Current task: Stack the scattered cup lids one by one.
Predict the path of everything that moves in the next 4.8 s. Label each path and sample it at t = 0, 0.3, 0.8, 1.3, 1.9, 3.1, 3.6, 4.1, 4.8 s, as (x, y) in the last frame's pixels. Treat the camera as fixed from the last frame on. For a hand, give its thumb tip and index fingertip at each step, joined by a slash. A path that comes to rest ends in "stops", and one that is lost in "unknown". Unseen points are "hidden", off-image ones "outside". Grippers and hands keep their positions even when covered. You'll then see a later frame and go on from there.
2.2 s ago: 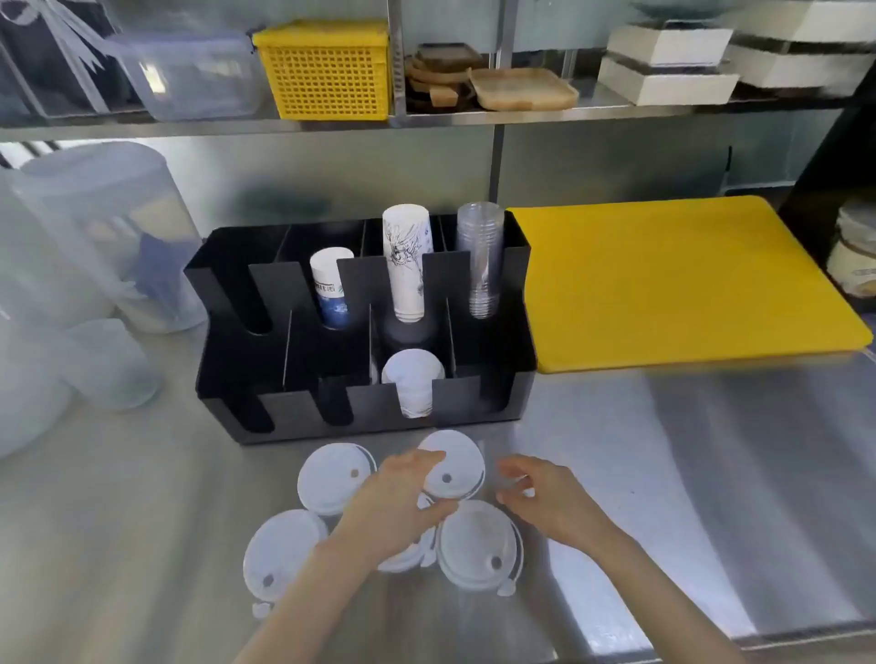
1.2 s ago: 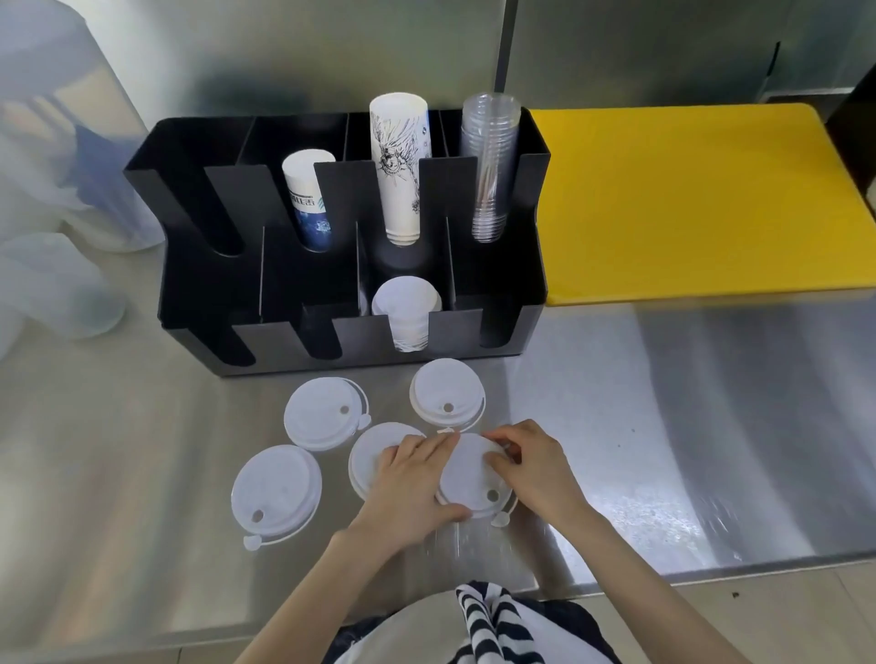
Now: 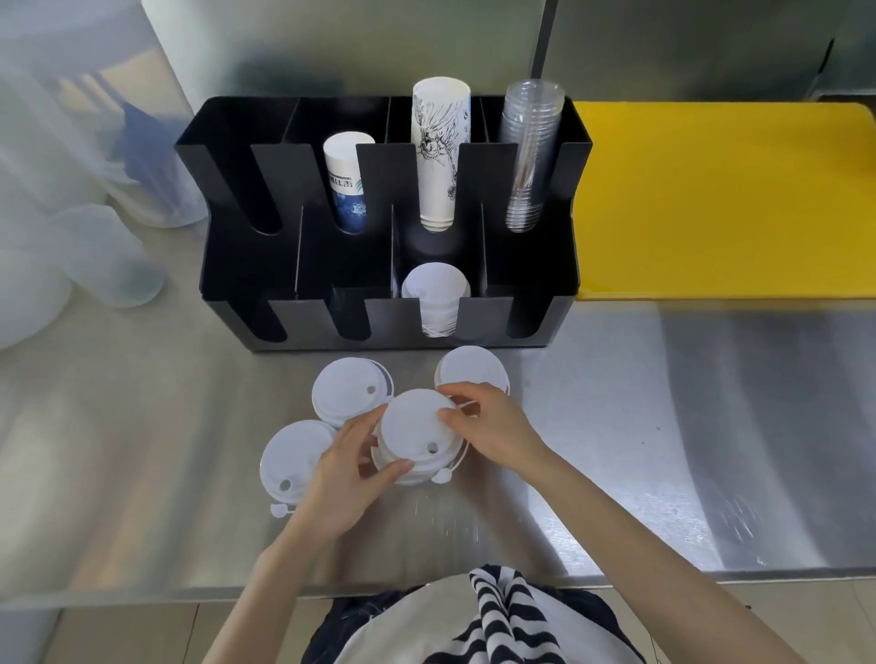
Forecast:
white plastic cup lid: (420, 429) (401, 434) (413, 444) (424, 447) (429, 448) (429, 448) hidden hidden hidden
white plastic cup lid: (472, 372) (472, 372) (472, 372) (472, 372) (472, 372) (472, 376) (437, 435) (427, 441) (430, 441)
left hand: (409, 460)/(394, 405) (395, 468)/(370, 417) (410, 476)/(382, 429) (410, 475)/(394, 423) (419, 473)/(395, 411) (432, 471)/(402, 407) (424, 477)/(392, 411) (420, 473)/(397, 413) (423, 471)/(399, 413)
right hand: (440, 406)/(434, 385) (422, 415)/(412, 392) (435, 422)/(421, 406) (446, 442)/(443, 410) (462, 416)/(463, 387) (468, 402)/(481, 352) (445, 466)/(437, 401) (432, 473)/(428, 409) (446, 462)/(447, 406)

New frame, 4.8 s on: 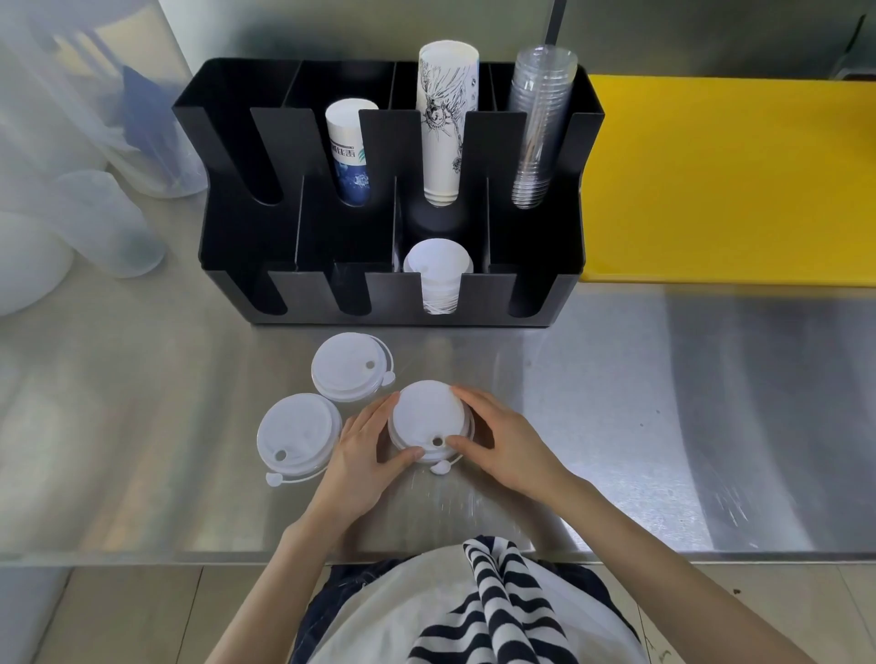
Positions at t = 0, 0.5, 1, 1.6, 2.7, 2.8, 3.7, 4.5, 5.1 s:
white plastic cup lid: (298, 434) (298, 434) (302, 434) (302, 425) (428, 416) (428, 416) (421, 417) (416, 435) (416, 435)
left hand: (420, 446)/(398, 388) (373, 424)/(355, 376) (279, 440)/(253, 399) (275, 430)/(270, 397) (417, 447)/(393, 402) (419, 448)/(394, 404) (401, 435)/(391, 390) (341, 388)/(315, 347) (352, 387)/(314, 340)
right hand: (443, 437)/(446, 382) (403, 417)/(407, 368) (308, 442)/(319, 398) (302, 440)/(323, 399) (457, 410)/(443, 378) (455, 409)/(444, 378) (440, 422)/(444, 389) (375, 352)/(378, 331) (365, 357)/(362, 340)

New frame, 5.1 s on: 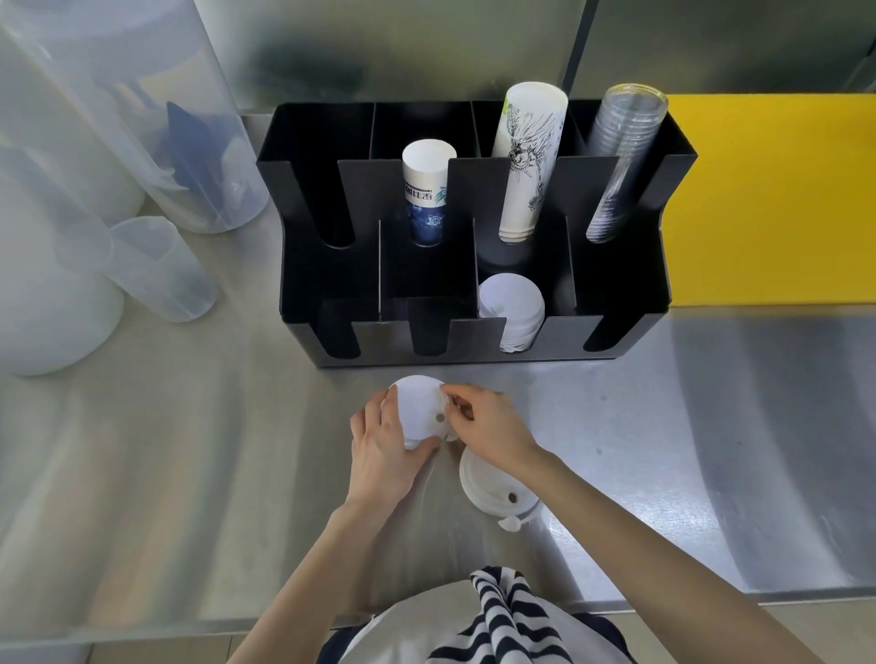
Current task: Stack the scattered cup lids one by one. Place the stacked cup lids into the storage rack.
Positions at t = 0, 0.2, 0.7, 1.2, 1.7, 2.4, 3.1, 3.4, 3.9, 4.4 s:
white plastic cup lid: (420, 409) (414, 409) (452, 411) (487, 445) (502, 460) (503, 466) (501, 468) (497, 465) (488, 462) (478, 447)
left hand: (435, 433)/(390, 384) (426, 431)/(382, 383) (455, 443)/(424, 371) (483, 483)/(457, 420) (494, 498)/(468, 436) (494, 492)/(469, 439) (489, 499)/(459, 455) (486, 486)/(470, 456) (459, 469)/(455, 457) (453, 457)/(453, 447)
right hand: (450, 403)/(439, 383) (445, 400)/(434, 381) (473, 386)/(467, 373) (523, 431)/(513, 420) (534, 447)/(530, 429) (533, 456)/(530, 438) (541, 470)/(533, 462) (538, 466)/(529, 456) (527, 465)/(522, 452) (520, 444)/(520, 431)

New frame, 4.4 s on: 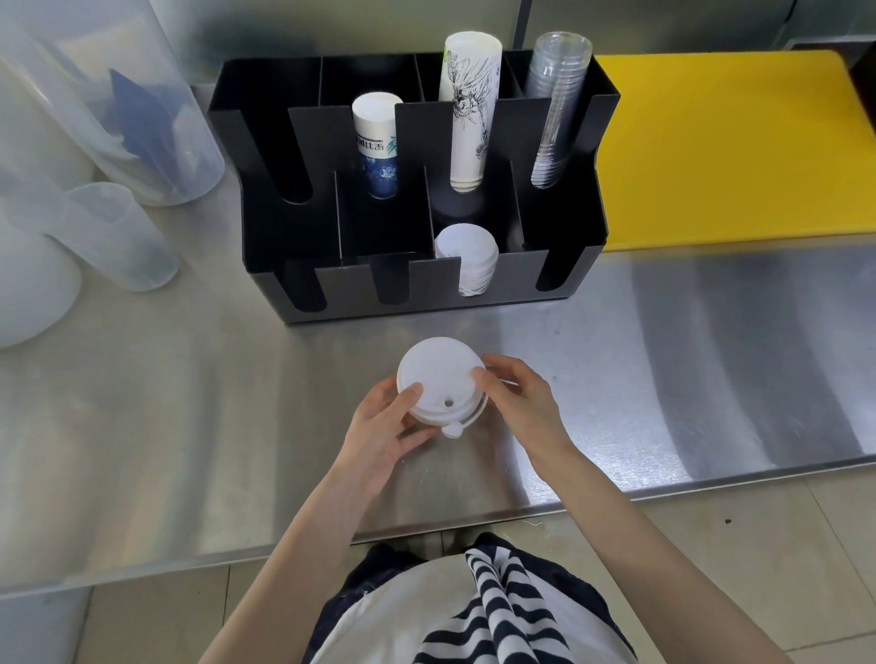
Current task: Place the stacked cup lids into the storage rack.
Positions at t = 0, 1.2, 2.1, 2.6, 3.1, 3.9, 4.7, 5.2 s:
white plastic cup lid: (442, 376) (451, 286) (467, 214) (469, 212) (481, 213) (474, 229) stops
left hand: (418, 382)/(418, 376) (425, 286)/(415, 274) (446, 214)/(429, 190) (457, 210)/(442, 189) (457, 211)/(446, 190) (444, 236)/(451, 222) (441, 238)/(459, 233) (441, 242)/(459, 235)
right hand: (479, 366)/(479, 358) (474, 320)/(466, 330) (480, 255)/(479, 257) (473, 253)/(470, 253) (479, 254)/(483, 247) (471, 276)/(468, 275) stops

